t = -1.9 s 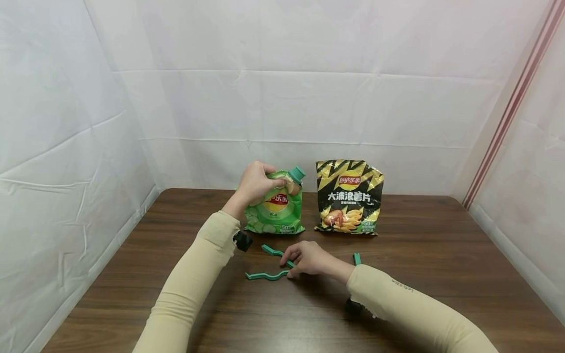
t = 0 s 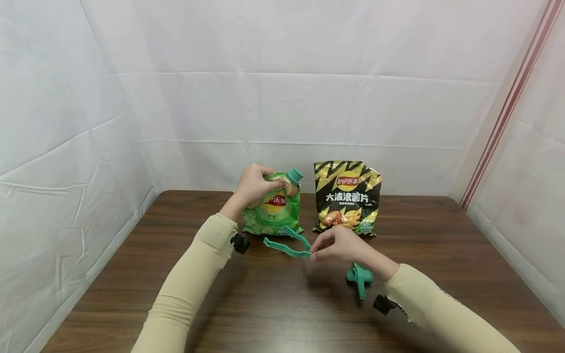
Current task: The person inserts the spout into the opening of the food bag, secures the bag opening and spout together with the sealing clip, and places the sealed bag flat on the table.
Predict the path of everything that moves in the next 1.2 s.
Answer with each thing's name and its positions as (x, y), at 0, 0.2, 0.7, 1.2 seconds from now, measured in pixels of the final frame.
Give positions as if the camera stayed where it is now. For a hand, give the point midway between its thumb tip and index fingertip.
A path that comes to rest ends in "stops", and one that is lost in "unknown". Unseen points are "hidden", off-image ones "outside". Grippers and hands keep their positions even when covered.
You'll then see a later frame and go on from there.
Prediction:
teal hinged sealing clip: (290, 243) (297, 237) (313, 222) (313, 204)
right hand: (305, 252) (310, 248) (323, 235) (320, 218)

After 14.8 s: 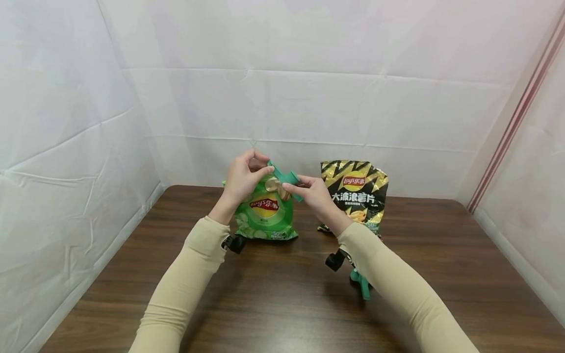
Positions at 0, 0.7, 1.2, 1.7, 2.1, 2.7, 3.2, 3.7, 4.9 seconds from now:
teal hinged sealing clip: (283, 179) (285, 179) (285, 179) (286, 180) (288, 179) (290, 176) (287, 177) (289, 180) (294, 199)
teal capped spout: (291, 177) (292, 177) (292, 176) (293, 178) (295, 175) (296, 171) (293, 173) (296, 176) (298, 197)
left hand: (267, 166) (270, 166) (269, 166) (253, 174) (239, 185) (237, 191) (236, 191) (236, 202) (238, 205)
right hand: (279, 182) (280, 182) (280, 182) (283, 191) (281, 203) (281, 203) (279, 204) (280, 206) (284, 215)

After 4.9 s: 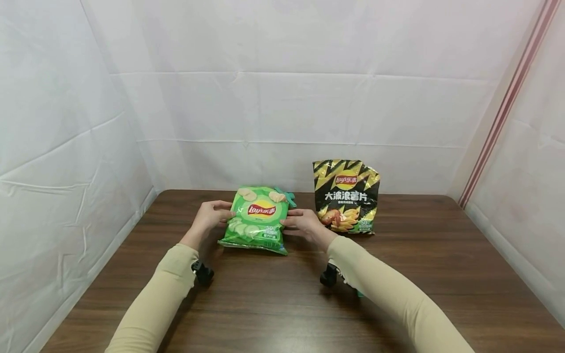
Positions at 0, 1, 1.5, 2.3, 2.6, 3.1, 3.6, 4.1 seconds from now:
teal sealing clip with spout: (360, 295) (360, 295) (360, 295) (360, 295) (360, 295) (360, 295) (360, 295) (361, 265)
left hand: (232, 207) (231, 207) (239, 199) (282, 208) (293, 213) (308, 223) (318, 231) (324, 234)
right hand: (278, 215) (282, 213) (289, 208) (322, 210) (332, 219) (346, 235) (358, 254) (359, 263)

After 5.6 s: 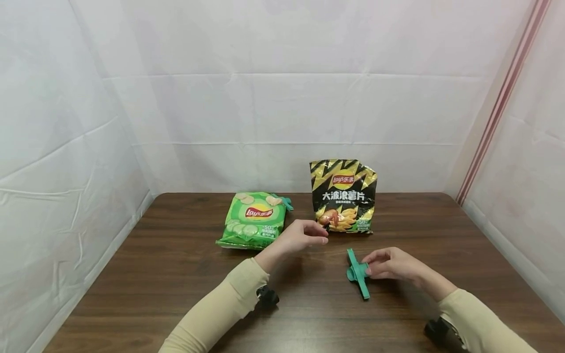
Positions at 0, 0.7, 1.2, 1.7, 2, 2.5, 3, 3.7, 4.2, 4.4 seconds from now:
teal sealing clip with spout: (358, 273) (354, 263) (353, 253) (346, 248) (342, 246) (340, 244) (338, 237) stops
left hand: (320, 235) (319, 232) (319, 227) (321, 224) (321, 227) (318, 230) (315, 226) stops
right hand: (355, 261) (352, 251) (348, 240) (339, 233) (336, 233) (335, 230) (333, 224) stops

